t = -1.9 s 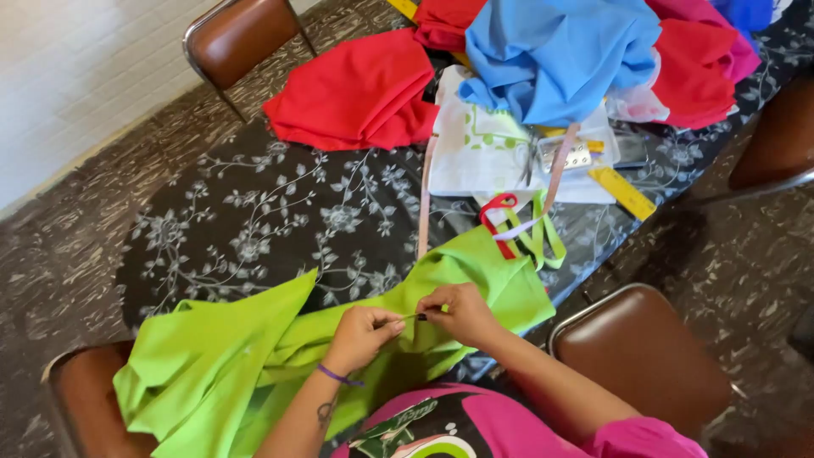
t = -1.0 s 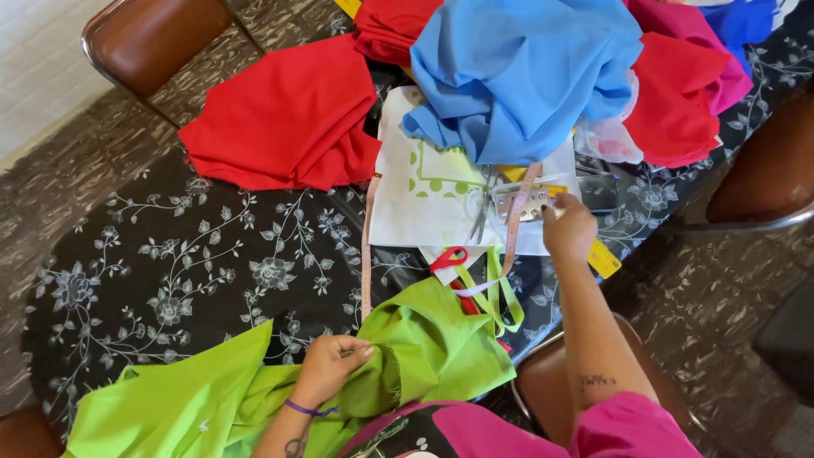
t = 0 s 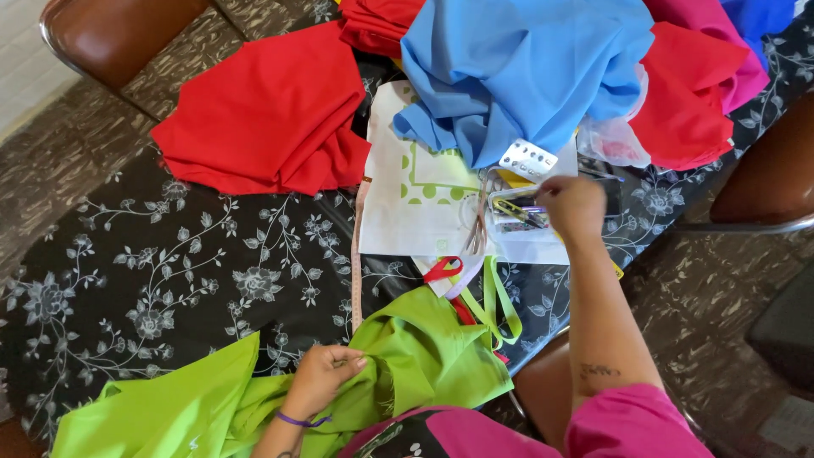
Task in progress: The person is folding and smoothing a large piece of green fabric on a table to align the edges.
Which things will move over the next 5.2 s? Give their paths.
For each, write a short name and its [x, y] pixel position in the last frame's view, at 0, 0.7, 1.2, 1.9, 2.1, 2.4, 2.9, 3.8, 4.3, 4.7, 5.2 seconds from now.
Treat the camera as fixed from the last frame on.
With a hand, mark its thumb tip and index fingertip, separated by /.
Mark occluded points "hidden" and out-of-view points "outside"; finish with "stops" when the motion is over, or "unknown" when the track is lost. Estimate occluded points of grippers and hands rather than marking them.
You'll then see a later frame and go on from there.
lime green fabric: [267, 401] [266, 405] [255, 415] [259, 413] [259, 414] [255, 416] [238, 454] outside outside outside outside
clear plastic sewing box: [525, 211] [534, 211] [537, 209] [539, 216] [541, 217] [542, 219] [541, 227] stops
left hand: [366, 360]/[368, 357] [361, 369]/[361, 366] [355, 380]/[358, 379] [359, 378]/[360, 374] [357, 379]/[359, 376] [358, 381]/[360, 378] [350, 399]/[353, 387] [337, 444]/[343, 431] [342, 452]/[351, 436] [337, 447]/[342, 425] outside/[350, 455]
right hand: [546, 197]/[538, 194] [533, 228]/[539, 222] [526, 218]/[535, 226] [535, 224]/[521, 223] [534, 243]/[534, 224] [531, 234]/[533, 224] [428, 347]/[424, 337] outside/[360, 453] [363, 434]/[359, 424] [370, 424]/[363, 421] [372, 447]/[354, 443]

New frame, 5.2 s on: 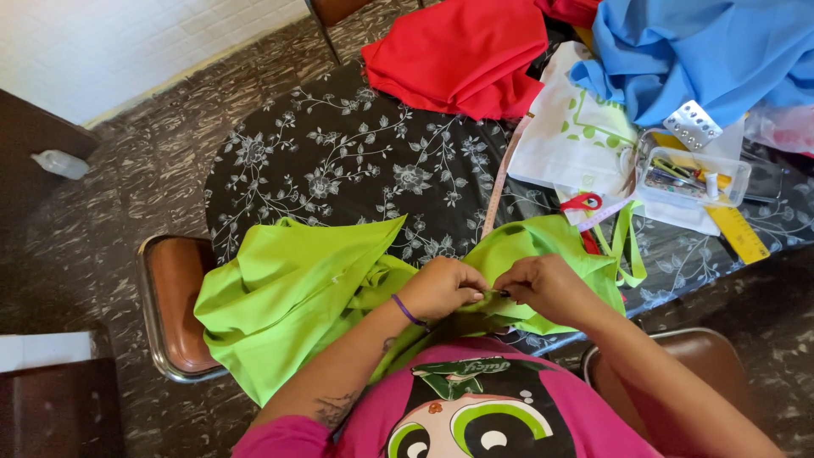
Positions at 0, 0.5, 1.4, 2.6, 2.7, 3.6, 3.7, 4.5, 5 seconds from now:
lime green fabric: [382, 286] [380, 280] [375, 281] [374, 285] [374, 285] [370, 282] [369, 282] [364, 334] [365, 345]
left hand: [479, 294]/[487, 291] [472, 295]/[479, 281] [471, 290]/[485, 267] [477, 297]/[477, 277] [478, 296]/[476, 279] [467, 288]/[460, 277] [469, 285]/[458, 277] [430, 298]/[427, 275] [427, 309]/[429, 291]
right hand: [510, 288]/[495, 282] [505, 292]/[500, 287] [504, 286]/[496, 278] [502, 294]/[500, 289] [500, 293]/[499, 290] [506, 279]/[497, 275] [508, 279]/[501, 274] [503, 290]/[497, 286] [496, 308]/[497, 311]

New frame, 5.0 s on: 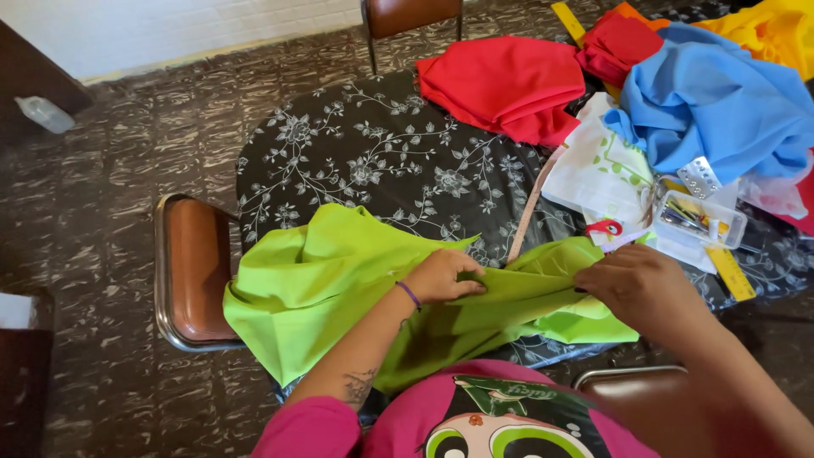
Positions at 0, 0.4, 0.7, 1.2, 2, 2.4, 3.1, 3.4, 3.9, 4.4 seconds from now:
lime green fabric: [426, 316] [429, 317] [484, 242] [424, 293] [429, 296] [443, 296] [470, 254] [498, 238] [491, 236] [503, 237]
left hand: [485, 291]/[483, 277] [456, 289]/[430, 270] [414, 125]/[434, 132] [419, 297]/[417, 289] [420, 304]/[422, 284] [438, 295]/[438, 299] [500, 257]/[496, 265] [506, 241]/[501, 250] [499, 241]/[498, 248] [515, 237]/[515, 244]
right hand: [581, 283]/[580, 287] [601, 276]/[594, 270] [655, 147]/[662, 132] [590, 272]/[590, 263] [592, 291]/[593, 287] [591, 292]/[586, 288] [581, 254]/[576, 258] [626, 209]/[643, 203] [625, 212]/[632, 216] [632, 211]/[635, 216]

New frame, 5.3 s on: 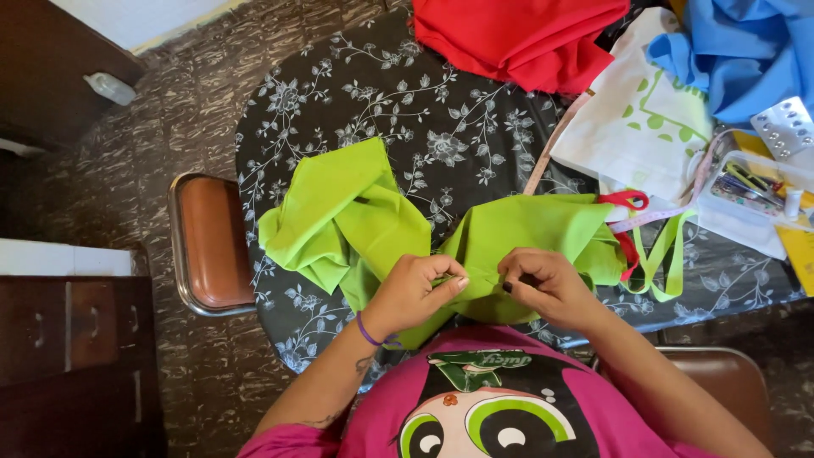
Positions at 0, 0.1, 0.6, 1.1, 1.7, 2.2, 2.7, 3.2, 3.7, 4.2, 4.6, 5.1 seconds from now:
lime green fabric: [426, 248] [426, 248] [425, 246] [417, 246] [409, 249] [400, 251] [398, 248] [404, 245] [402, 244] stops
left hand: [460, 279]/[465, 283] [461, 278]/[466, 283] [466, 279]/[471, 281] [464, 281]/[470, 283] [460, 278]/[470, 282] [457, 287]/[466, 291] [455, 283]/[466, 287] [462, 274]/[473, 272] [462, 273]/[472, 272] [461, 266]/[471, 263] [457, 261]/[462, 258] [453, 269]/[458, 264]
right hand: [503, 282]/[510, 294] [503, 282]/[510, 294] [502, 279]/[506, 286] [507, 286]/[495, 297] [498, 294]/[495, 295] [493, 301]/[487, 300] [487, 304]/[482, 283] [480, 291]/[488, 283] [482, 289]/[485, 276] [495, 269]/[497, 275] [494, 274]/[500, 272] [489, 273]/[482, 271]

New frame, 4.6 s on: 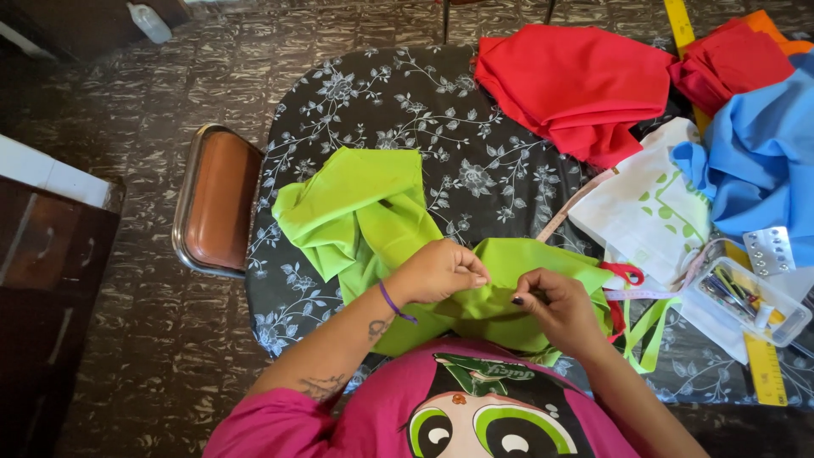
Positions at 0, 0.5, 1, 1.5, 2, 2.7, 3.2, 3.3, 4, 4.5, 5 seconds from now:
lime green fabric: [432, 242] [433, 243] [430, 257] [435, 291] [471, 239] [436, 262] stops
left hand: [483, 277]/[486, 277] [481, 283]/[484, 280] [462, 284]/[459, 271] [440, 265]/[422, 251] [267, 187]/[285, 174] [340, 288]/[350, 274] [422, 312]/[427, 306] [423, 311]/[426, 305] [421, 314]/[420, 311] [429, 316]/[425, 306] [422, 304]/[424, 302]
right hand: [514, 298]/[519, 298] [510, 296]/[503, 292] [548, 289]/[534, 284] [616, 250]/[600, 236] [730, 244]/[737, 254] [531, 311]/[530, 308] [536, 319]/[532, 316] stops

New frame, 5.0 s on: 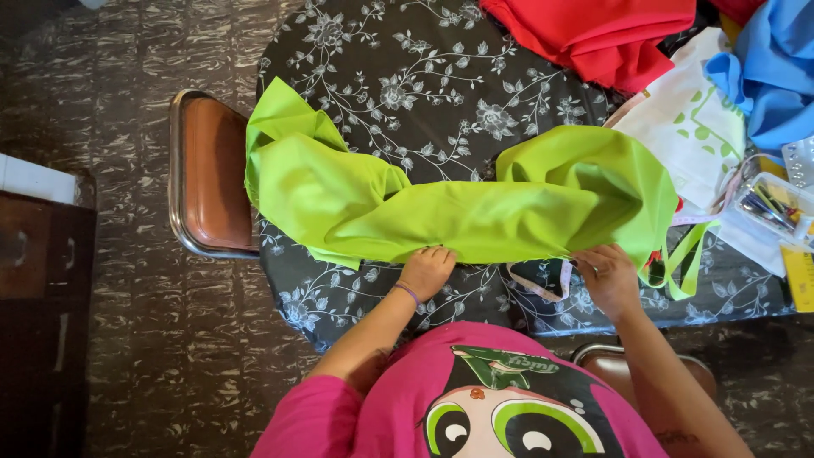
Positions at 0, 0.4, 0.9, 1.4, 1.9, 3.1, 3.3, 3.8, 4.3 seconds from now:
lime green fabric: [464, 216] [464, 216] [458, 211] [481, 212] [521, 207] [589, 190] stops
left hand: [450, 259]/[452, 256] [442, 256]/[445, 253] [448, 239]/[444, 244] [477, 252]/[471, 249] [548, 233]/[540, 233] [604, 208]/[598, 213] stops
right hand: [576, 258]/[572, 256] [579, 255]/[574, 251] [598, 241]/[595, 235] [615, 246]/[610, 243] [642, 247]/[638, 250] [790, 224]/[777, 228] [810, 212]/[801, 213] outside [798, 240]/[777, 240]

